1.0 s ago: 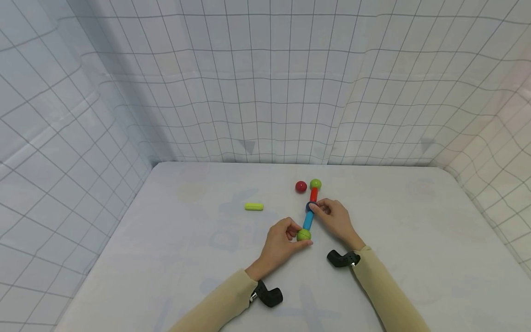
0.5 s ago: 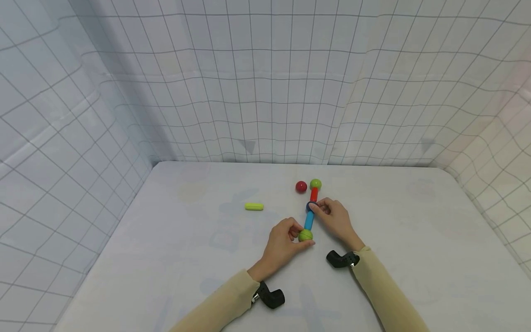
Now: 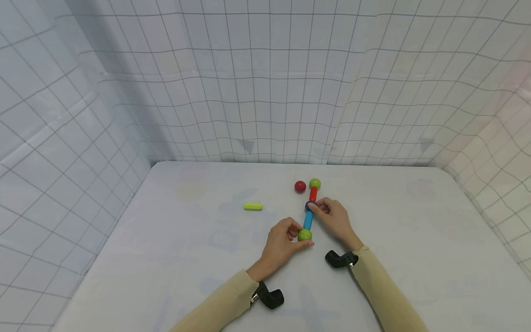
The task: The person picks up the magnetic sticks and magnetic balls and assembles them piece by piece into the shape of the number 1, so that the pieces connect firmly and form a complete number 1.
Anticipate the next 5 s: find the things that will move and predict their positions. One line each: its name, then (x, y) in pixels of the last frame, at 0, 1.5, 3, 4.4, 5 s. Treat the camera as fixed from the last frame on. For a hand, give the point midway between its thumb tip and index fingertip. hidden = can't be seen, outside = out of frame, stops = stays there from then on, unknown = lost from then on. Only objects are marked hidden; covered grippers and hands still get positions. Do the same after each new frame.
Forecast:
yellow-green magnetic stick: (253, 207) (253, 207) (253, 205) (259, 204) (274, 214)
multicolored chain of magnetic balls and sticks: (310, 207) (312, 197) stops
left hand: (299, 236) (300, 225) (244, 207) (253, 205) (267, 217)
right hand: (304, 207) (305, 195) stops

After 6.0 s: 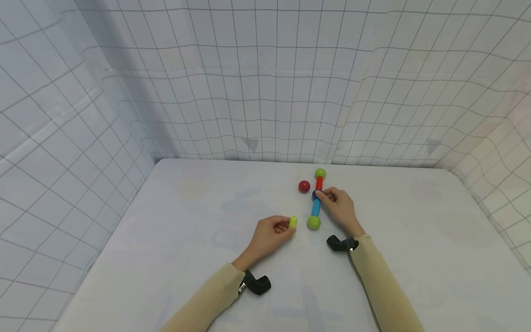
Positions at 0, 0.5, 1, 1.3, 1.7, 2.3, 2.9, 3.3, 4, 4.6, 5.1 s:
yellow-green magnetic stick: (293, 224) (302, 231) (305, 233) (308, 234) (309, 235) stops
left hand: (285, 226) (294, 231) (298, 232) (300, 233) stops

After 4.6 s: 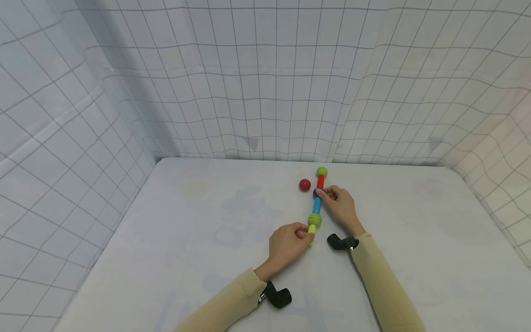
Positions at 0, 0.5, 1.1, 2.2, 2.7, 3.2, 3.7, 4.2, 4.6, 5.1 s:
red magnetic ball: (304, 184) (304, 184) (304, 184) (304, 184) (302, 186) (295, 190) (288, 209) (286, 217) stops
left hand: (303, 231) (303, 232) (304, 232) (296, 184) (299, 185) (289, 189) (282, 207) (279, 215) stops

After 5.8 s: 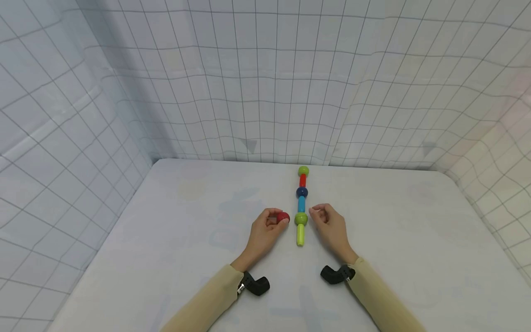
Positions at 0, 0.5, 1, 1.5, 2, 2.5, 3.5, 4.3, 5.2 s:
red magnetic ball: (284, 219) (283, 218) (282, 222) (289, 233) (299, 248) (304, 252) (306, 250) stops
left hand: (277, 216) (277, 216) (275, 220) (282, 232) (293, 247) (298, 252) (301, 250) (301, 247) (300, 246)
right hand: (303, 210) (293, 230) (295, 233) (297, 233) (297, 232) (297, 232) stops

